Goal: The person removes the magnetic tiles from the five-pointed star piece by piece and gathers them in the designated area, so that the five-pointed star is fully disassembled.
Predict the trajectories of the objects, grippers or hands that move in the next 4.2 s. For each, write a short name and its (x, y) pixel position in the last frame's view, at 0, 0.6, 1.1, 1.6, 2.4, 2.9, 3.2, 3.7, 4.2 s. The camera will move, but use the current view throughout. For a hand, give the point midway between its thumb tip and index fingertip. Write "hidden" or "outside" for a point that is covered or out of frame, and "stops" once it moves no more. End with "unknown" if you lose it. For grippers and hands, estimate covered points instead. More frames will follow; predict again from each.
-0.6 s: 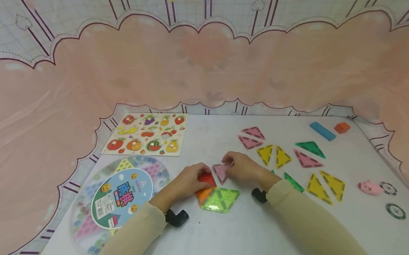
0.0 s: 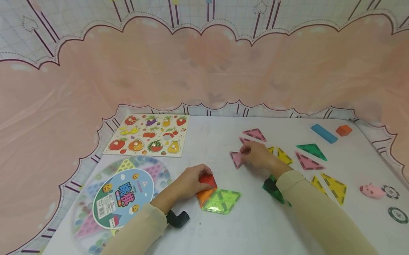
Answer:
red triangular magnetic tile: (208, 181) (211, 179) (216, 177) (216, 177) (221, 178) (238, 171) (246, 169) (252, 172) (250, 170)
orange triangular magnetic tile: (204, 196) (205, 195) (208, 191) (208, 189) (211, 186) stops
lime green triangular magnetic tile: (230, 198) (231, 201) (229, 204) (229, 204) (223, 210) stops
right hand: (235, 156) (234, 159) (224, 170) (213, 177) (218, 179) (234, 166) (244, 162) (251, 165) (242, 172)

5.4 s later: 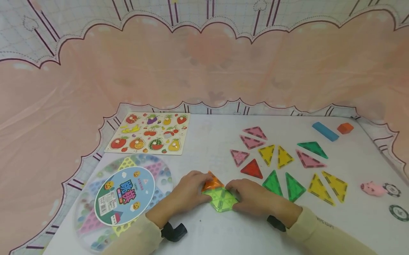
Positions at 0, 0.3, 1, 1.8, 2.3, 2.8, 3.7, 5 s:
lime green triangular magnetic tile: (228, 202) (227, 202) (227, 202) (236, 191) (234, 166) (221, 157) stops
lime green triangular magnetic tile: (215, 196) (215, 196) (215, 196) (215, 196) (215, 197) (215, 197) (217, 196) (222, 190)
right hand: (224, 198) (223, 197) (221, 197) (226, 188) (226, 159) (215, 148) (229, 155) (217, 185)

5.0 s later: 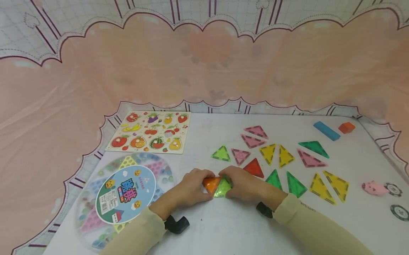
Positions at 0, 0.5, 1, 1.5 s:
orange triangular magnetic tile: (211, 185) (212, 184) (215, 175) hidden
lime green triangular magnetic tile: (222, 189) (233, 188) (249, 194) hidden
left hand: (210, 186) (210, 186) (211, 176) unknown
right hand: (218, 184) (230, 180) (244, 187) unknown

